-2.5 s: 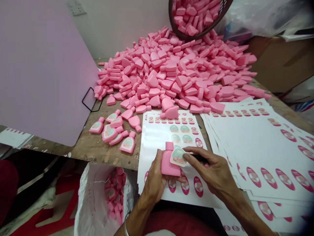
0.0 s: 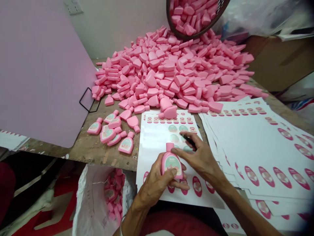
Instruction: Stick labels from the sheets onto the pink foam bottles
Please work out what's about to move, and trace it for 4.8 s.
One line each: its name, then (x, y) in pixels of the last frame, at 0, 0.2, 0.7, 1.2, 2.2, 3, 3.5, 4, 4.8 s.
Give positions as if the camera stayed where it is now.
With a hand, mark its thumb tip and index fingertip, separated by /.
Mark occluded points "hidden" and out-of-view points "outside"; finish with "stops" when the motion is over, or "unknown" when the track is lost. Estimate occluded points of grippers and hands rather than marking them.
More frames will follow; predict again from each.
black craft knife: (189, 140) (190, 152) (193, 121) (184, 114) (205, 151) (207, 148) (223, 148) (205, 155) (207, 158)
pink foam bottle: (171, 163) (171, 159) (113, 134) (107, 132) stops
pink foam bottle: (169, 113) (169, 113) (169, 113) (169, 118) (183, 153) (183, 152) (181, 151) (181, 153) hidden
green sticker label: (172, 165) (172, 160) (115, 136) (106, 133) stops
green sticker label: (189, 150) (189, 150) (189, 150) (189, 150) hidden hidden (201, 147) (183, 156) (186, 156)
left hand: (178, 166)/(178, 157) (174, 158)/(176, 153) (115, 130)/(114, 129) (152, 132)/(152, 130) (191, 148)/(187, 147) (191, 147)/(188, 148) (184, 144)/(185, 146) (168, 140)/(187, 144) unknown
right hand: (174, 149)/(179, 135) (176, 159)/(180, 141) (185, 121)/(187, 118) (173, 115)/(177, 122) (198, 149)/(199, 149) (199, 147)/(201, 148) (208, 146)/(211, 147) (192, 153)/(188, 149) (195, 156)/(195, 152)

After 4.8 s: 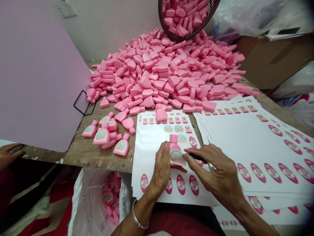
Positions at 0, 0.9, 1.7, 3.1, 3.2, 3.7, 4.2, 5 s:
black craft knife: (196, 157) (192, 153) (193, 144) (174, 129) stops
pink foam bottle: (102, 135) (102, 135) (102, 135) (102, 135) (102, 135) (102, 141) hidden hidden
pink foam bottle: hidden (171, 152) (174, 153) (87, 129) (89, 128) hidden hidden hidden
pink foam bottle: (129, 124) (129, 124) (129, 124) (129, 124) (129, 124) (129, 124) (129, 124) (154, 152)
bunch of labelled pink bottles: (107, 133) (107, 133) (107, 133) (107, 133) (107, 133) (103, 135) (81, 207) hidden
green sticker label: (178, 157) (173, 155) (175, 154) (87, 130) (90, 128) hidden hidden hidden
right hand: (186, 156)/(186, 152) (182, 153)/(179, 148) (189, 146)/(189, 136) (152, 141)/(150, 130) (139, 149)/(138, 130) (101, 151)/(102, 129) unknown

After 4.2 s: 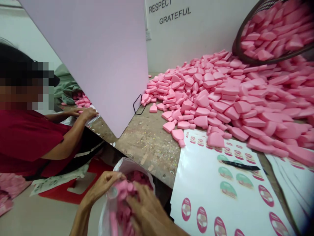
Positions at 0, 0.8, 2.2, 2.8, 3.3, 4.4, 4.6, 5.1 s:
black craft knife: (241, 166) (239, 163) (249, 195) (242, 194) (247, 190) (246, 191) (255, 194) (258, 197)
pink foam bottle: (178, 136) (202, 177) (216, 188) (218, 188) (218, 186) (218, 185) (217, 184) (220, 185)
left hand: (123, 173)/(123, 181) (222, 178)/(218, 183) (231, 181)/(228, 185) (234, 181)/(229, 183) (234, 180)/(227, 183) (228, 178)/(224, 178) (227, 177)/(225, 178) (213, 169)/(232, 184)

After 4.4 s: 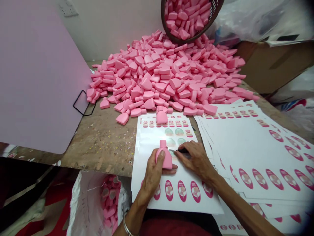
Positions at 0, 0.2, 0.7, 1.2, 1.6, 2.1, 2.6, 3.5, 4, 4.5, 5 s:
black craft knife: (182, 151) (186, 151) (183, 154) (179, 156) (179, 155) (187, 145) (168, 118) (180, 138) (180, 140) (182, 141) (184, 139)
pink foam bottle: (164, 157) (163, 157) (163, 157) (162, 157) (163, 157) (164, 158) (118, 145) (114, 137) stops
pink foam bottle: (162, 117) (162, 117) (162, 117) (162, 117) (162, 117) (162, 117) (161, 117) (160, 140) (164, 141) stops
green sticker label: (173, 155) (174, 154) (166, 159) (163, 160) (164, 159) (165, 159) (120, 146) (113, 137) stops
left hand: (164, 150)/(167, 149) (163, 150)/(166, 149) (152, 148)/(169, 153) (152, 148)/(167, 149) (155, 150)/(168, 149) (172, 162)/(171, 155) (120, 142)/(120, 144) (166, 136)/(164, 139) (168, 137)/(167, 138) (165, 135)/(166, 137) (152, 132)/(168, 136)
right hand: (176, 152)/(179, 151) (179, 150)/(183, 150) (173, 153)/(170, 150) (170, 155)/(168, 152) (170, 155)/(168, 152) (172, 152)/(175, 135) (161, 121)/(168, 118) (180, 137)/(180, 139) (178, 139)/(180, 142) (176, 141)/(180, 141) (174, 138)/(173, 135)

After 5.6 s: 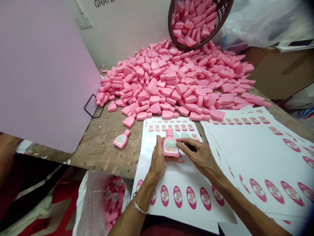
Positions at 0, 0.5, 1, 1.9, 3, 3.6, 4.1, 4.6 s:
black craft knife: (188, 146) (187, 139) (186, 130) (202, 140) (195, 149) (203, 149) (204, 148) (201, 147)
pink foam bottle: (170, 145) (177, 149) (144, 145) (127, 143) stops
pink foam bottle: (169, 115) (169, 115) (169, 115) (179, 145) (179, 148) (177, 146) stops
green sticker label: (171, 146) (177, 150) (145, 147) (126, 144) stops
green sticker label: (189, 146) (189, 146) (189, 146) (189, 146) (189, 146) (189, 148) (184, 147) (181, 147)
left hand: (161, 135)/(176, 139) (184, 156)/(182, 146) (144, 141)/(147, 144) (190, 141)/(186, 144) (187, 142)/(185, 146) (182, 139)/(182, 143) (169, 135)/(185, 140) (168, 135)/(185, 139)
right hand: (178, 143)/(175, 143) (175, 144)/(180, 127) (174, 136)/(177, 125) (199, 139)/(198, 141) (194, 149)/(197, 150) (194, 147)/(199, 147) (190, 144)/(188, 142) (187, 145)/(186, 143)

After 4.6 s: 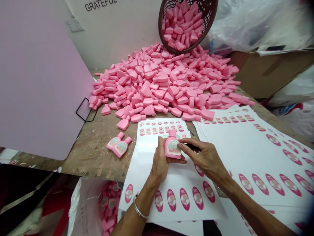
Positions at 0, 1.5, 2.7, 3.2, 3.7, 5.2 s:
black craft knife: (192, 147) hidden (208, 163) (174, 117) (180, 126) (171, 127)
pink foam bottle: (172, 146) (112, 138) (108, 141) stops
pink foam bottle: (207, 115) hidden hidden hidden outside outside
white label sheet: (168, 166) (168, 166) (168, 166) (160, 163) (159, 162) (156, 169)
green sticker label: (174, 147) (110, 136) (107, 141) stops
left hand: (161, 136)/(178, 140) (129, 142)/(127, 140) unknown

